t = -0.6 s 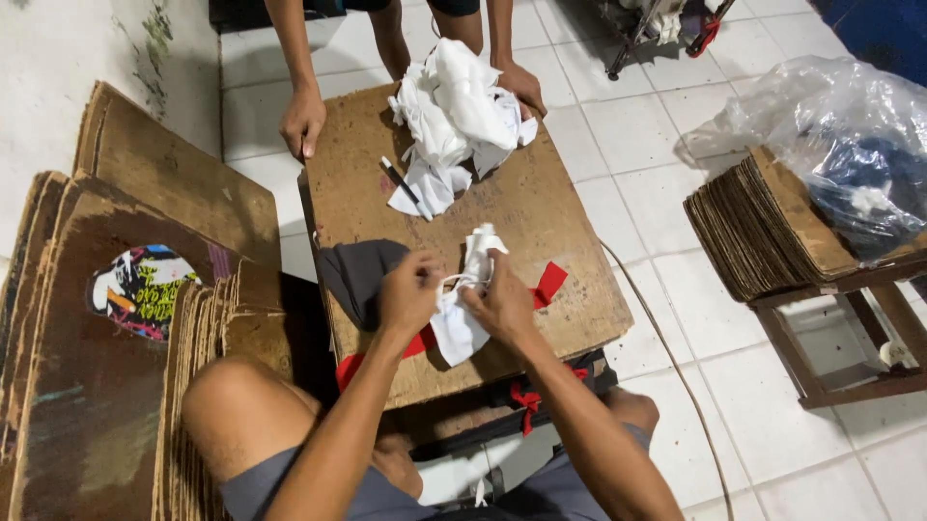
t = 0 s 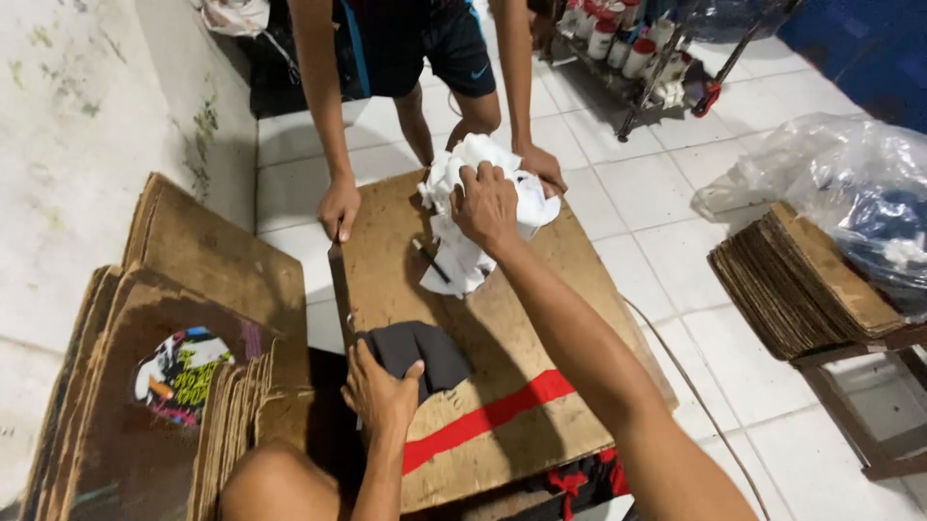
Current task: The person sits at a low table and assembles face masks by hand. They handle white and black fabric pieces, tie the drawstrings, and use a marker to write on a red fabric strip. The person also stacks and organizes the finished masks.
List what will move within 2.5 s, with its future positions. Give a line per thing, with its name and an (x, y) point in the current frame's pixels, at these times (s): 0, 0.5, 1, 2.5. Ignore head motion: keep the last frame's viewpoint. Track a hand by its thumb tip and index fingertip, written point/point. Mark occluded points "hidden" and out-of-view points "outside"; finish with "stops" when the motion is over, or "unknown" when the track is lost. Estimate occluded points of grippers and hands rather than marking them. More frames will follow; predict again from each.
dark gray fabric mask pieces: (414, 356) (418, 357) (409, 366) (405, 385)
left hand: (418, 364)/(358, 342) (421, 358)/(359, 338) (403, 355)/(350, 333) (408, 369)/(400, 369)
right hand: (458, 198)/(466, 192) (829, 225)/(850, 237) (486, 353)/(499, 325) (450, 252)/(457, 199)

